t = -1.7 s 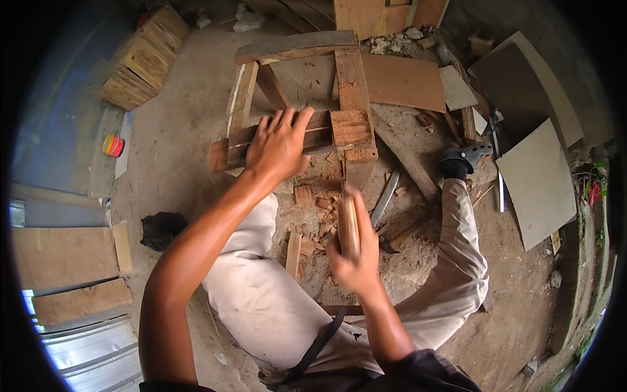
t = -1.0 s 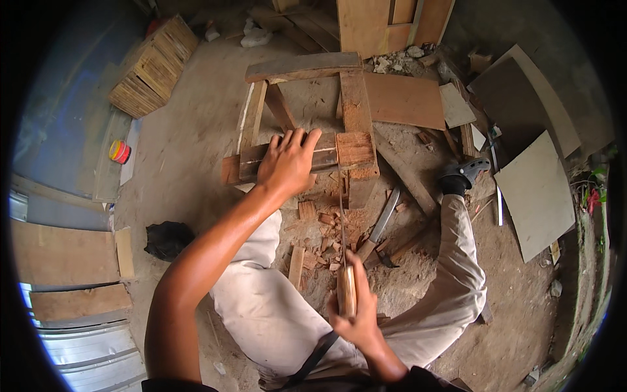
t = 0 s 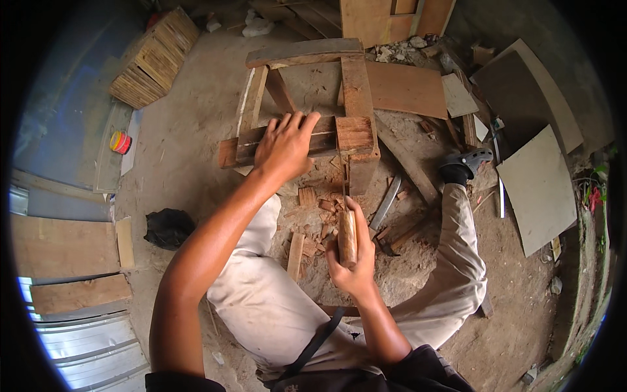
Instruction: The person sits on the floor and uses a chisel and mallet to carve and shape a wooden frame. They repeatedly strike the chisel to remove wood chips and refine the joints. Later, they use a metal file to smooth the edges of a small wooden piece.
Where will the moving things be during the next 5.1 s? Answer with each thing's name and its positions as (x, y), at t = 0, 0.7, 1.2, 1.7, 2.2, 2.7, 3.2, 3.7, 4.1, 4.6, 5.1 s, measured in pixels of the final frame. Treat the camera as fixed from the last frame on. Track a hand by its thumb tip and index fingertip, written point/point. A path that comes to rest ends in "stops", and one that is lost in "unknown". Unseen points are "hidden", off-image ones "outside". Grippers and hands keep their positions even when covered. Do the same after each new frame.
hand saw with wooden handle: (347, 201) (344, 174) (346, 202) (345, 225) (348, 221) (351, 237) (349, 218) (344, 177) (341, 204) (337, 169) (334, 160)
right hand: (331, 243)/(352, 195) (330, 224)/(353, 173) (331, 251)/(352, 203) (332, 255)/(352, 204) (336, 255)/(352, 206) (334, 265)/(351, 217) (332, 254)/(352, 205) (332, 229)/(354, 180) (327, 249)/(349, 201) (324, 221)/(350, 171) (326, 217)/(347, 168)

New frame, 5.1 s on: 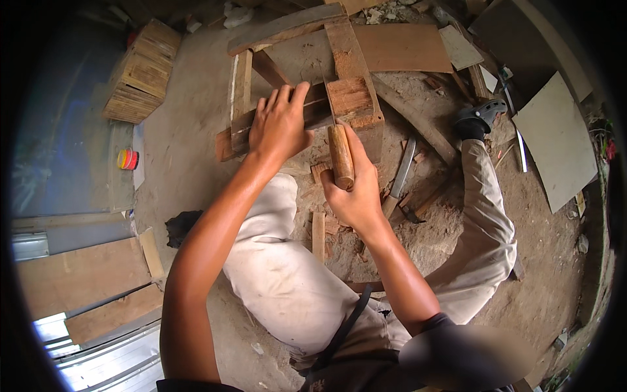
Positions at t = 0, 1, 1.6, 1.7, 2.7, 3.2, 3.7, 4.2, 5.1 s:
hand saw with wooden handle: (336, 132) (353, 166) (353, 176) (350, 159) (352, 145) (358, 158) (366, 174) (365, 195) (362, 213)
right hand: (338, 194)/(351, 139) (348, 214)/(357, 159) (348, 223)/(359, 165) (345, 212)/(358, 155) (352, 197)/(361, 144) (349, 201)/(359, 145) (360, 223)/(369, 172) (356, 225)/(362, 166) (355, 242)/(362, 195)

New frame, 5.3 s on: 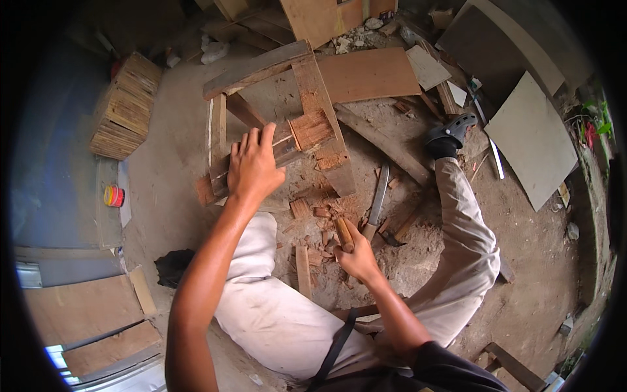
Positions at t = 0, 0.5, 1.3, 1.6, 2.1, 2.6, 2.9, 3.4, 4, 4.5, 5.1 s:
hand saw with wooden handle: (342, 228) (397, 222) stops
dark wooden block with notched ends: (267, 154) (266, 150) (266, 243) (270, 234) (287, 229) (289, 239) (290, 231) (294, 225) (291, 242) (287, 232) (297, 230)
machete with wooden handle: (376, 206) (376, 206) (379, 218) (382, 215) (390, 212) (405, 212) (427, 208) (422, 221) (311, 278) (302, 282) (301, 287)
left hand: (276, 165)/(270, 126) (293, 157)/(271, 119) (290, 251)/(238, 227) (294, 238)/(243, 219) (296, 225)/(270, 211) (268, 237)/(254, 231) (272, 221)/(255, 222) (292, 208)/(290, 209) (268, 222)/(287, 224) (270, 222)/(271, 213) (295, 231)/(289, 222)
right hand: (337, 249)/(346, 220) (378, 255)/(396, 232) (355, 233)/(375, 232) (353, 233)/(370, 232) (374, 220)/(379, 228) (372, 214)/(374, 218) (389, 208)/(386, 212) (381, 229)/(383, 225) (329, 274)/(335, 270) (323, 278)/(331, 274) (324, 281)/(334, 279)

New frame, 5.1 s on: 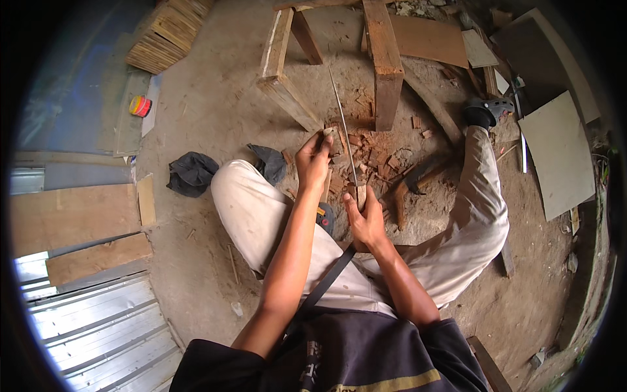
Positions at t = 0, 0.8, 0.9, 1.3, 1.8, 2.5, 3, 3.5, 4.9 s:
dark wooden block with notched ends: (331, 140) (337, 143) (339, 143) (338, 141) (334, 141) (330, 145) (334, 143) (333, 142) (324, 152)
machete with wooden handle: (348, 144) (350, 143) (358, 127) (348, 142) (346, 147) (340, 143) (379, 113) (347, 141) (334, 153)
left hand: (330, 138)/(325, 132) (337, 140)/(331, 133) (337, 141)/(329, 135) (332, 139)/(328, 134) (331, 141)/(326, 135) (334, 139)/(329, 132) (330, 141)/(325, 140) (329, 141)/(324, 139) (309, 152)/(305, 148)
right hand: (346, 196)/(354, 199) (356, 186)/(354, 198) (359, 190)/(356, 196) (356, 185)/(353, 199) (355, 185)/(354, 199) (351, 191)/(360, 188) (362, 195)/(359, 184) (357, 187)/(356, 199) (342, 202)/(345, 204)

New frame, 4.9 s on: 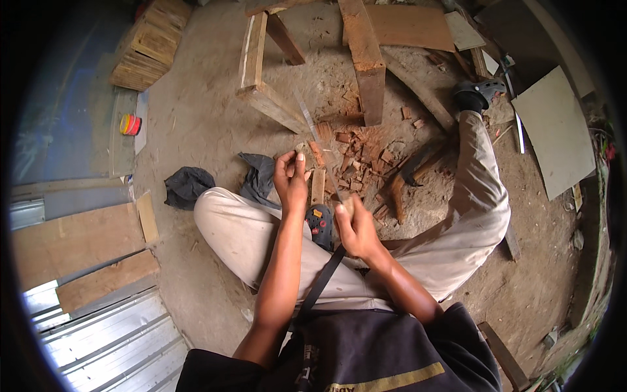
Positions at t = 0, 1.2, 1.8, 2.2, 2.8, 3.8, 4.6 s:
machete with wooden handle: (322, 157) (310, 139) (310, 155) (312, 152) (313, 147) (321, 152) (329, 146)
left hand: (298, 157)/(294, 153) (284, 159)/(279, 151) (289, 159)/(285, 153) (287, 159)/(282, 153) (286, 157)/(282, 150) (305, 147)/(298, 142) (319, 149)/(310, 139)
right hand: (335, 206)/(339, 207) (331, 208)/(333, 213) (332, 207)/(338, 210) (332, 205)/(334, 211) (330, 201)/(333, 209) (339, 202)/(351, 189) (342, 196)/(354, 194)

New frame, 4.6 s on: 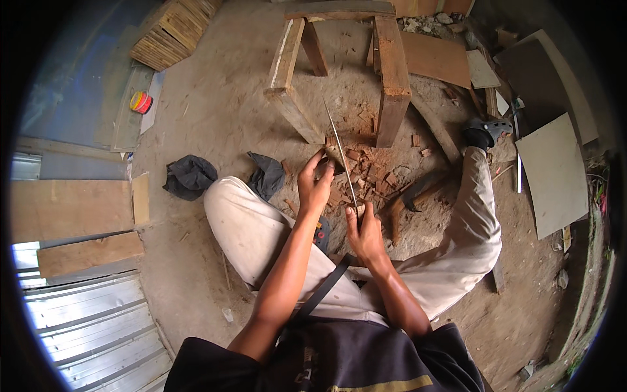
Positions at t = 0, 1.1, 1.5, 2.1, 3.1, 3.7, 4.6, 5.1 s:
machete with wooden handle: (343, 160) (345, 156) (344, 167) (343, 157) (353, 171) (366, 131) (338, 161) (334, 163)
right hand: (348, 210)/(359, 209) (350, 205)/(362, 197) (345, 208)/(358, 203) (347, 202)/(356, 206) (353, 211)/(358, 220) (355, 208)/(362, 198) (347, 207)/(354, 211) (341, 205)/(351, 210)

